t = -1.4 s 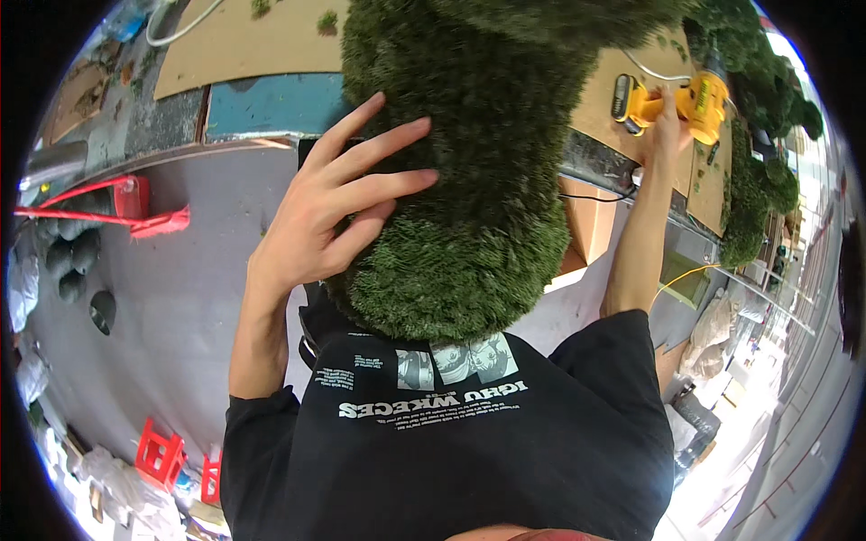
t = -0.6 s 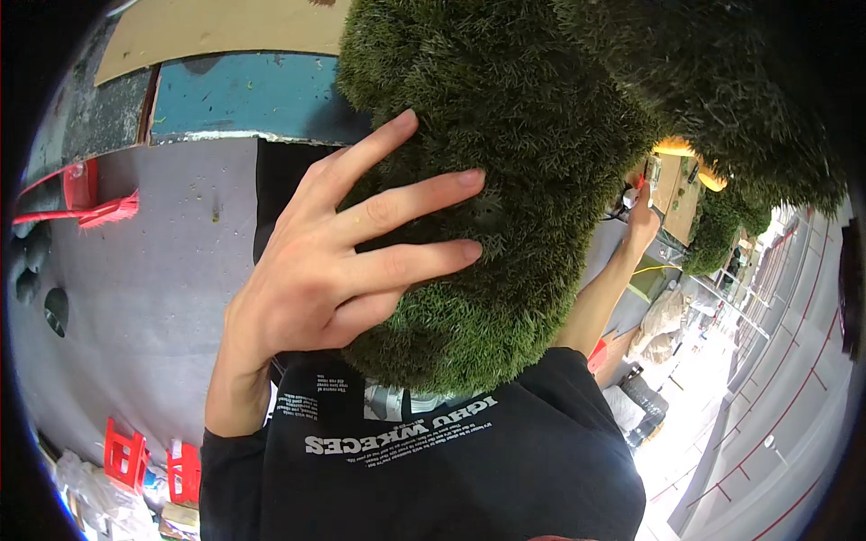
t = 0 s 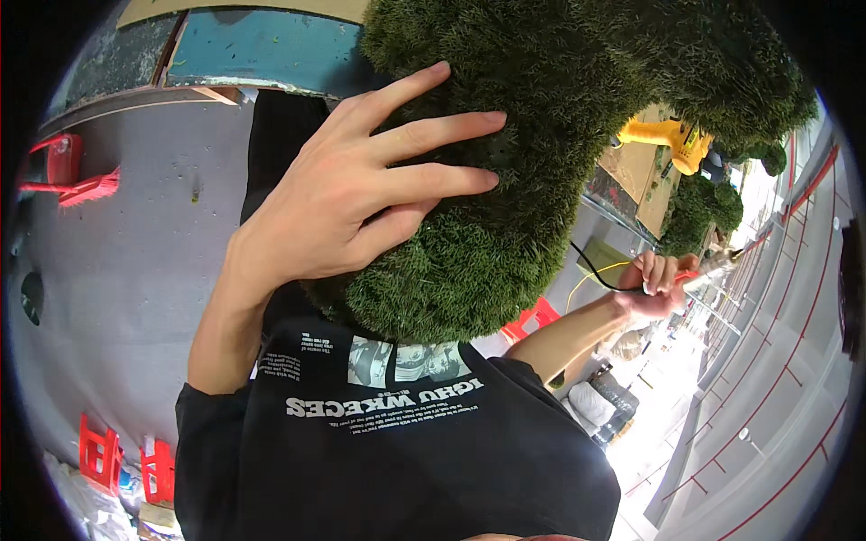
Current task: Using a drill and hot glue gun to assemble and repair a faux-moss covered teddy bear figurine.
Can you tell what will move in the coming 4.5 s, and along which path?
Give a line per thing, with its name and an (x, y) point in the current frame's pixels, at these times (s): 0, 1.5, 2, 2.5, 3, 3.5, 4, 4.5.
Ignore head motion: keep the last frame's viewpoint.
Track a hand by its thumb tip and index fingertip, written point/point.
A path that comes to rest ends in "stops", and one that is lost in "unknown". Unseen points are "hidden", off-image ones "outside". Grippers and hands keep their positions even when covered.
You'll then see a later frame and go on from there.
faux-moss teddy bear figurine: (487, 149) (490, 140) (490, 138) (493, 140) (487, 140) (483, 150) (499, 162) (483, 154)
white hot glue gun: (697, 270) (584, 234) (573, 225) (559, 226) (541, 210) (753, 286) (644, 207) (648, 191)
left hand: (407, 192)/(472, 183) (413, 188)/(469, 180) (411, 188)/(466, 179) (413, 191)/(470, 180) (406, 188)/(469, 175) (405, 190)/(471, 176) (389, 175)/(458, 163) (393, 176)/(456, 166)
right hand: (681, 280)/(690, 256) (622, 271)/(632, 235) (622, 268)/(632, 238) (618, 267)/(631, 242) (626, 264)/(642, 247) (725, 312)/(720, 288) (629, 195)/(627, 195) (645, 168)/(637, 195)

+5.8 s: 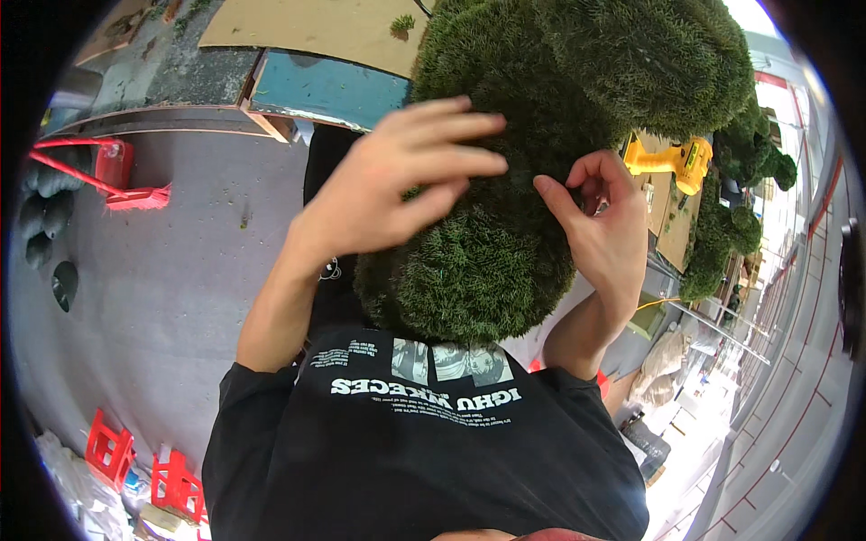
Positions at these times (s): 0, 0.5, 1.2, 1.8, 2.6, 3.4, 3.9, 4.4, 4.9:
faux-moss teddy bear figurine: (501, 176) (493, 177) (500, 201) (500, 216) (497, 219) (498, 221) (503, 221) (497, 217) (496, 212)
small faux-moss sprig: (402, 26) (405, 26) (521, 175) (517, 169) hidden hidden hidden hidden hidden
left hand: (444, 174)/(486, 153) (403, 34)/(399, 24) (502, 186)/(516, 156) (488, 171)/(496, 154) (486, 157)/(502, 147) (496, 160)/(508, 150) (500, 168)/(510, 161) (506, 181)/(513, 162) (521, 164)/(528, 154)
right hand: (539, 181)/(572, 187) (537, 180)/(568, 183) (534, 180)/(565, 182) (534, 176)/(566, 184) (535, 174)/(564, 184) (534, 172)/(564, 184) (536, 173)/(563, 185) (528, 168)/(563, 184) (524, 187)/(558, 184)

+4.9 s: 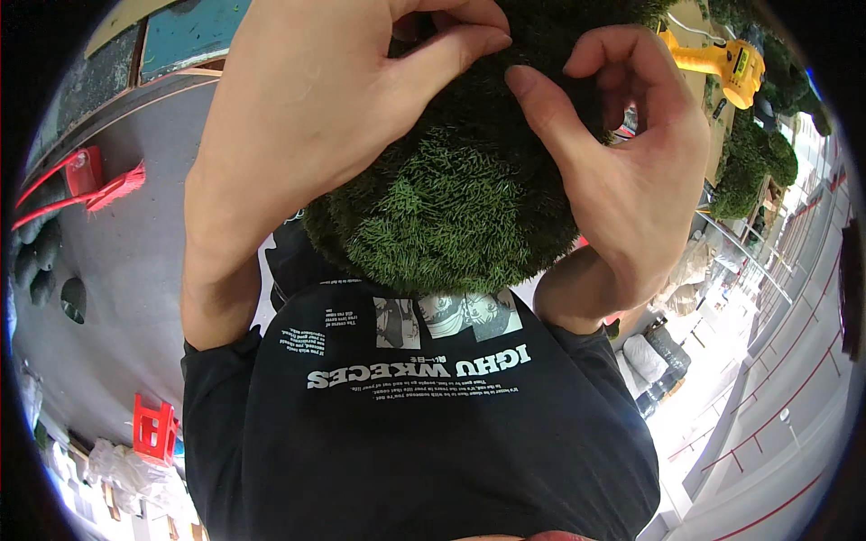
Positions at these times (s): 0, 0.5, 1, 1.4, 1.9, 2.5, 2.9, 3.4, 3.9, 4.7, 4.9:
faux-moss teddy bear figurine: (467, 119) (465, 114) (468, 110) (465, 111) (467, 115) (462, 108) (458, 102) stops
left hand: (496, 35)/(508, 18) (456, 38)/(464, 22) (441, 43)/(479, 24) (454, 49)/(472, 25) (479, 49)/(484, 25) (448, 52)/(462, 31) (447, 56)/(463, 35) (435, 58)/(453, 35) (438, 63)/(453, 36) (460, 52)/(473, 33) (476, 45)/(468, 31)
right hand: (515, 75)/(573, 69) (498, 82)/(567, 72) (498, 93)/(563, 74) (488, 84)/(557, 64) (499, 88)/(559, 69) (502, 94)/(564, 80) (500, 97)/(563, 84) stops

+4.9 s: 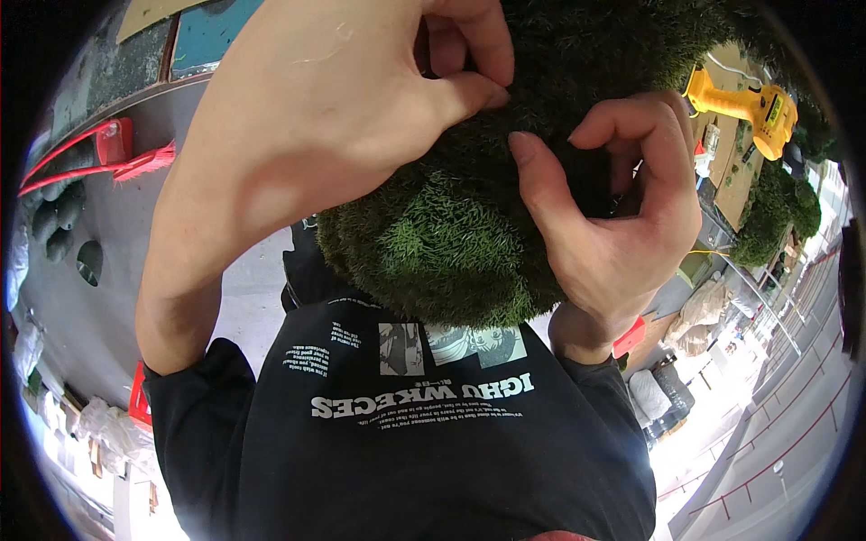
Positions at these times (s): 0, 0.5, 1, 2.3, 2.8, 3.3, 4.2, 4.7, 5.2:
faux-moss teddy bear figurine: (474, 149) (487, 151) (482, 141) (530, 169) (515, 142) (513, 132) (517, 137) stops
left hand: (497, 97)/(491, 78) (510, 95)/(492, 75) (421, 101)/(464, 43) (414, 227)/(451, 139) (466, 287)/(500, 220) (465, 271)/(501, 185) (487, 245)/(524, 182) (457, 246)/(494, 197) (494, 188)/(495, 155)
right hand: (521, 143)/(585, 142) (523, 142)/(585, 144) (543, 129)/(599, 140) (660, 204)/(666, 183) (568, 169)/(664, 110) (574, 180)/(664, 112) (560, 188)/(661, 112) (558, 186)/(658, 112) (570, 199)/(561, 169)

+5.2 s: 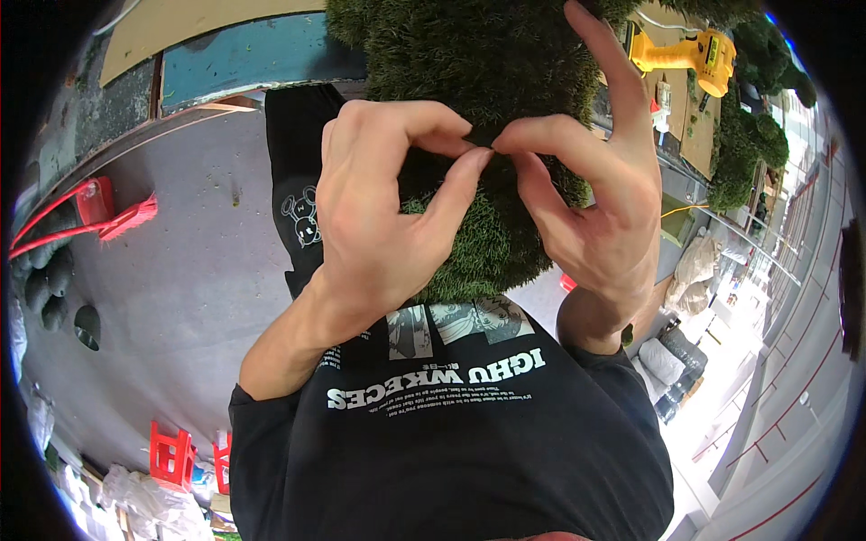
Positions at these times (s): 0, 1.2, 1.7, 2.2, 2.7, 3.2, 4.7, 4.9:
left hand: (468, 162)/(463, 130) (458, 154)/(452, 110) (460, 155)/(464, 117) (458, 156)/(473, 142) (470, 162)/(484, 138) (467, 173)/(489, 135) (440, 216)/(470, 170) (442, 218)/(464, 173)
right hand: (533, 156)/(519, 132) (534, 154)/(507, 107) (544, 156)/(514, 125) (549, 159)/(521, 127) (544, 161)/(525, 127) (543, 153)/(523, 115) (528, 191)/(517, 146) (497, 215)/(490, 166)

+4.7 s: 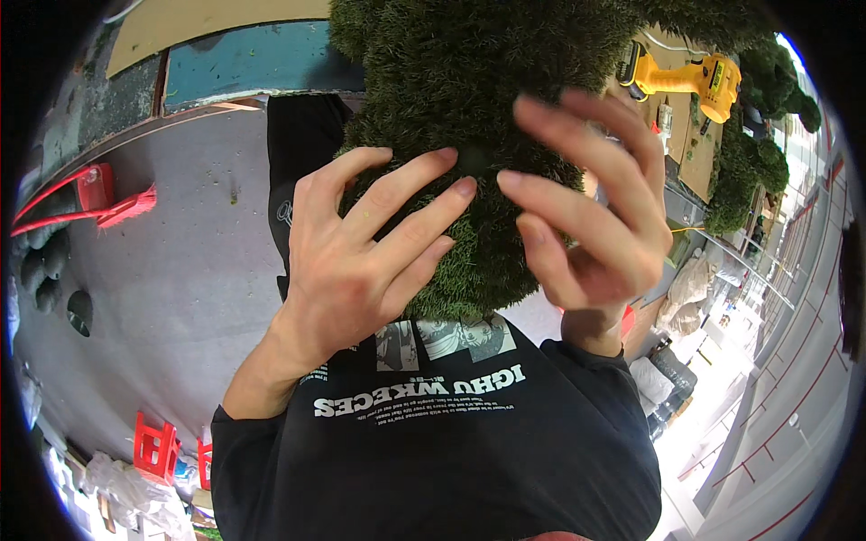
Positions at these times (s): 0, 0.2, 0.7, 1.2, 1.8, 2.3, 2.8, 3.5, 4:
left hand: (430, 236)/(461, 192) (431, 237)/(455, 195) (430, 209)/(449, 169) (427, 221)/(450, 173) (410, 204)/(444, 169) (415, 208)/(447, 177) (423, 224)/(446, 175) (405, 216)/(429, 158) (430, 213)/(457, 146)
right hand: (516, 218)/(508, 172) (484, 240)/(480, 191) (472, 251)/(471, 211) (468, 245)/(475, 216) (468, 251)/(473, 220) (500, 243)/(495, 220) (476, 246)/(474, 215) (465, 258)/(453, 220) (458, 264)/(452, 217)

